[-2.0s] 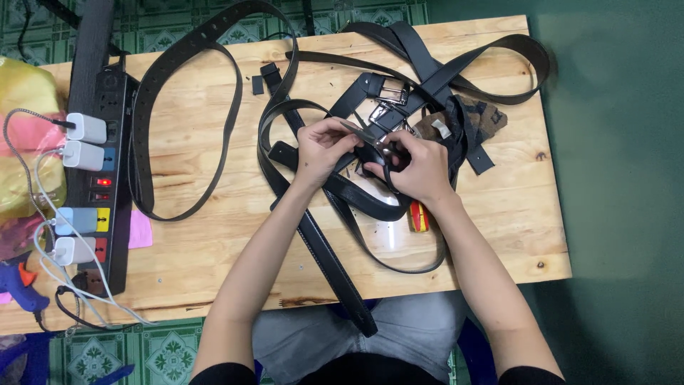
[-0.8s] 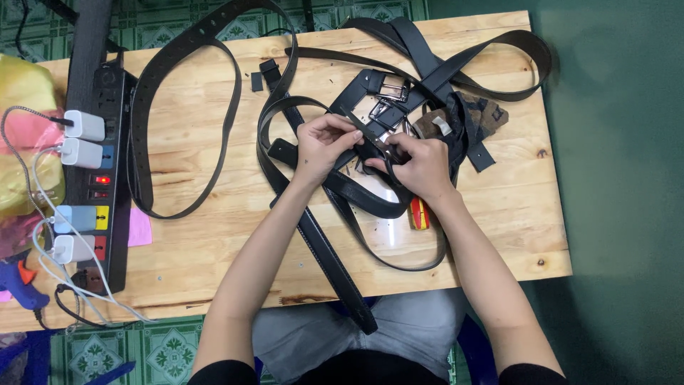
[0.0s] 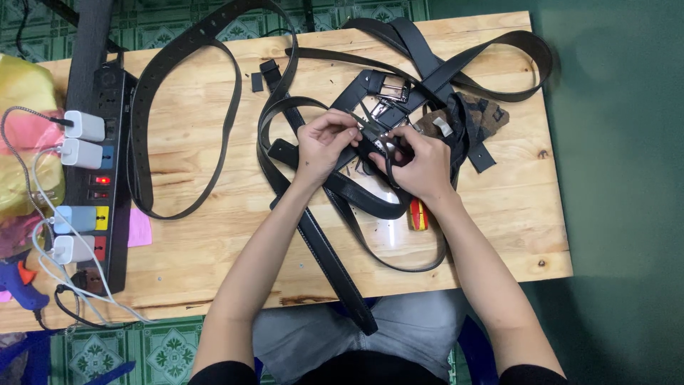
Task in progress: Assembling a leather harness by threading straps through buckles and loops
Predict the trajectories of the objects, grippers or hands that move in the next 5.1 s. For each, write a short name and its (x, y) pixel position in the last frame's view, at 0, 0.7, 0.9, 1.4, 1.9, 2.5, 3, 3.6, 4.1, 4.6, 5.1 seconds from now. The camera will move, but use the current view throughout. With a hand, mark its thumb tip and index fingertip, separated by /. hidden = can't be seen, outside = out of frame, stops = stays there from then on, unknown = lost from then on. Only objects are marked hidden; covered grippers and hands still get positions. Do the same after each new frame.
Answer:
left hand: (357, 127)/(356, 122) (358, 127)/(359, 120) (358, 128)/(355, 115) (359, 130)/(349, 117) (360, 130)/(350, 118) (359, 132)/(345, 119) (359, 130)/(343, 118) (360, 131)/(346, 118) (359, 131)/(341, 124) stops

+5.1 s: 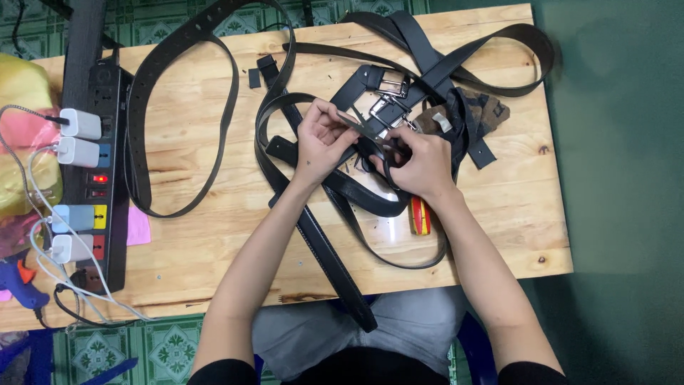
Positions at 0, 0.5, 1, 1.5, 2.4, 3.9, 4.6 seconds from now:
black-handled scissors: (376, 140) (376, 140) (378, 141) (378, 142) (393, 126) (382, 128) (387, 123)
left hand: (359, 128)/(339, 119) (359, 128)/(339, 120) (360, 128)/(341, 122) (361, 128)/(340, 122) (361, 124)/(346, 123) (360, 128)/(344, 97) (354, 125)/(342, 90)
right hand: (375, 159)/(389, 141) (375, 160)/(390, 143) (378, 161)/(392, 142) (379, 159)/(394, 142) (389, 145)/(403, 132) (403, 150)/(399, 125) (406, 145)/(407, 108)

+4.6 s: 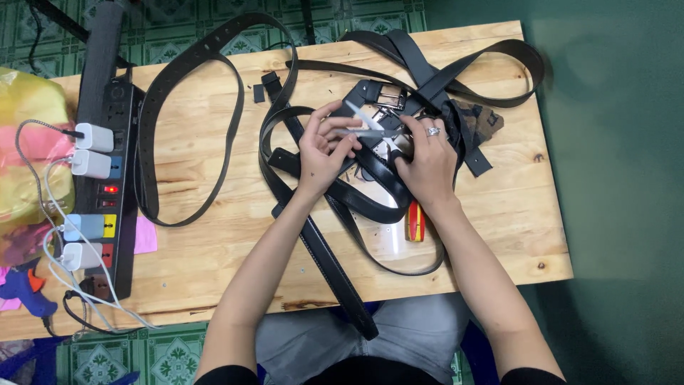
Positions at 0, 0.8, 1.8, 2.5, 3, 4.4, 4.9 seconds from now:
black-handled scissors: (385, 134) (397, 128) (470, 99) (510, 189) (499, 189) (502, 181) (502, 181)
left hand: (353, 136)/(341, 102) (295, 129)/(346, 128) (361, 151)/(362, 163) (358, 154)/(368, 150) (373, 160)/(378, 150) (358, 150)/(366, 121) (378, 156)/(381, 141)
right hand: (403, 154)/(403, 119) (393, 141)/(412, 119) (461, 121)/(474, 115) (503, 202)/(509, 209) (499, 205)/(500, 208) (380, 151)/(395, 154) (401, 127)/(413, 122)

